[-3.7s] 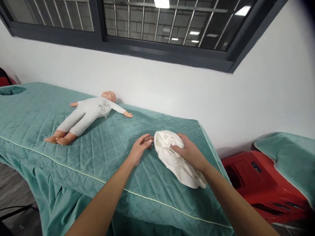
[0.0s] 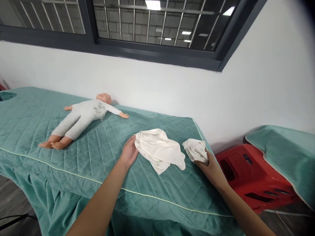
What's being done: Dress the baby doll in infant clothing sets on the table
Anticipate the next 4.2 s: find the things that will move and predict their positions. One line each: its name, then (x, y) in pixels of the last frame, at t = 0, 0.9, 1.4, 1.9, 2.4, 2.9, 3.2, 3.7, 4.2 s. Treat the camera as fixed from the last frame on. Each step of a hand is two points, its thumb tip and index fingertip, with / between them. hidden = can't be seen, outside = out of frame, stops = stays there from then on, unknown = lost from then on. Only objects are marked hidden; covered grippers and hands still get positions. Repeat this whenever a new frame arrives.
cream long-sleeved baby shirt: (158, 150) (150, 144) (161, 146) (152, 154) (149, 154) (147, 154) (148, 152) (146, 146) (149, 137)
left hand: (137, 135)/(140, 134) (152, 117)/(151, 116) (112, 118)/(114, 115) (135, 132)/(137, 132) (142, 141)/(140, 136) (142, 137)/(137, 132) (141, 138)/(138, 128) (138, 131)/(135, 124) (142, 125)/(140, 120)
right hand: (196, 159)/(201, 149) (175, 118)/(164, 114) (205, 131)/(191, 125) (165, 138)/(162, 131) (149, 139)/(155, 135) (152, 139)/(153, 138) (151, 138)/(157, 133) (154, 132)/(163, 124) (154, 126)/(161, 120)

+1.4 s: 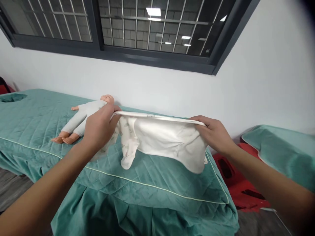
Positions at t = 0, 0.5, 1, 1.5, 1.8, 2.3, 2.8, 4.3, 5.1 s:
cream long-sleeved baby shirt: (160, 138) (152, 148) (149, 150) (148, 150) (148, 148) (147, 142) (149, 135) (149, 130) (147, 131)
left hand: (119, 114)/(121, 112) (137, 129)/(139, 129) (143, 138)/(141, 134) (144, 135)/(139, 130) (142, 135)/(139, 126) (140, 128)/(137, 122) (144, 124)/(141, 119) (146, 129)/(142, 125) (141, 140)/(140, 133)
right hand: (197, 125)/(186, 121) (164, 134)/(161, 128) (150, 136)/(155, 133) (152, 136)/(154, 135) (151, 135)/(157, 131) (155, 129)/(162, 123) (154, 125)/(161, 120) (148, 130)/(152, 126) (145, 143)/(150, 137)

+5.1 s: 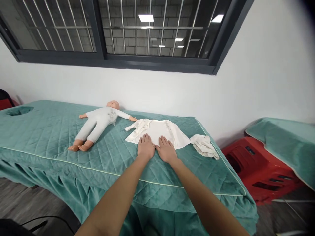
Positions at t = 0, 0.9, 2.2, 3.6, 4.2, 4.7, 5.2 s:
left hand: (152, 142)/(149, 135) (132, 130)/(130, 124) (143, 136)/(145, 132) (148, 136)/(150, 136) (129, 128)/(128, 129) (143, 135)/(146, 131) (145, 139)/(143, 133)
right hand: (157, 145)/(160, 138) (146, 124)/(151, 122) (155, 124)/(156, 121) (156, 122)/(156, 120) (151, 118)/(150, 117) (145, 128)/(145, 124) (180, 126)/(181, 129)

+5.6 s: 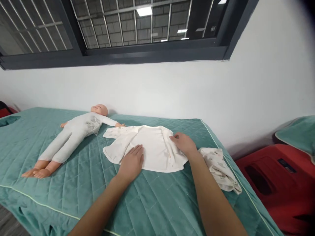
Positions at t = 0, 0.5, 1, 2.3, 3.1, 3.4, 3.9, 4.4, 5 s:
cream long-sleeved baby shirt: (150, 148) (145, 148) (143, 147) (141, 147) stops
left hand: (142, 155)/(145, 148) (165, 138)/(164, 132) (166, 137)/(166, 130) (164, 146)/(164, 133) (166, 141)/(168, 134) (165, 137)/(169, 134) (170, 137)/(168, 130) (162, 130)/(164, 128) (165, 130)/(166, 132)
right hand: (171, 136)/(174, 139) (173, 137)/(176, 138) (172, 131)/(173, 130) unknown

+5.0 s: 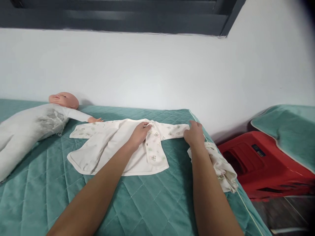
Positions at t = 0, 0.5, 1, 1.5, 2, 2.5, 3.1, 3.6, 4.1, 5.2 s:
baby doll with white cloth body: (29, 125) (29, 125) (29, 125) (29, 125) (29, 125) (29, 125) (29, 125) (29, 125) (29, 125) (35, 118)
cream long-sleeved baby shirt: (122, 144) (123, 145) (130, 145) (133, 144) (133, 145) (136, 144) (137, 142) (137, 138) (135, 140) (135, 140)
left hand: (151, 124)/(152, 126) (157, 120)/(162, 131) (156, 138)/(157, 143) (157, 170)/(165, 160) (150, 151)/(153, 148) (125, 129)/(122, 124) (120, 127)/(119, 124) (119, 148)/(117, 138) (113, 165)/(117, 154) outside/(14, 128)
right hand: (187, 130)/(189, 120) (156, 122)/(157, 124) unknown

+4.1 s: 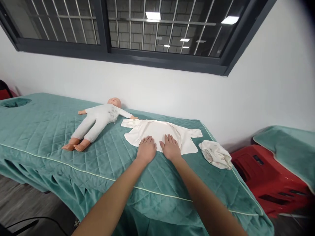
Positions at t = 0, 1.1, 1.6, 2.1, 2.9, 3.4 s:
baby doll with white cloth body: (102, 114) (104, 111) (119, 100) (163, 126) (163, 129) (167, 129)
cream long-sleeved baby shirt: (160, 136) (160, 136) (160, 136) (160, 136) (140, 143) (143, 142)
left hand: (155, 144)/(155, 139) (91, 110)/(98, 115) (107, 103)/(113, 107) (158, 129)/(159, 127) (134, 121)/(131, 120) (123, 120)/(123, 120)
right hand: (162, 141)/(166, 135) (112, 99)/(115, 100) unknown

